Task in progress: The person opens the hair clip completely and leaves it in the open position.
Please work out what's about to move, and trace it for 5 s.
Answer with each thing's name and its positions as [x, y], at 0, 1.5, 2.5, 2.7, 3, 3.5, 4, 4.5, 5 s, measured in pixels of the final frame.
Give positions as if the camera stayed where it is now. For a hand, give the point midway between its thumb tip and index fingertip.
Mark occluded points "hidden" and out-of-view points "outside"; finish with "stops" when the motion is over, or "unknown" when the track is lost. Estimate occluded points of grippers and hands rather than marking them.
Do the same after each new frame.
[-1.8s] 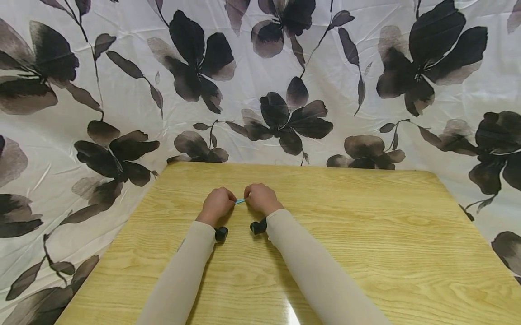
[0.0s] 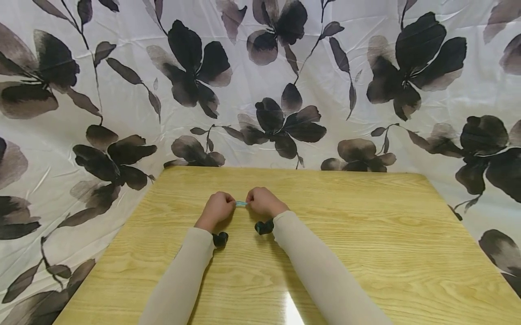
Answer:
light blue hair clip: [241, 204] [258, 199] [272, 204] [273, 206] [274, 208] stops
left hand: [228, 203] [246, 198] [259, 204] [261, 205] [263, 207] stops
right hand: [240, 203] [256, 199] [269, 205] [271, 207] [273, 209] stops

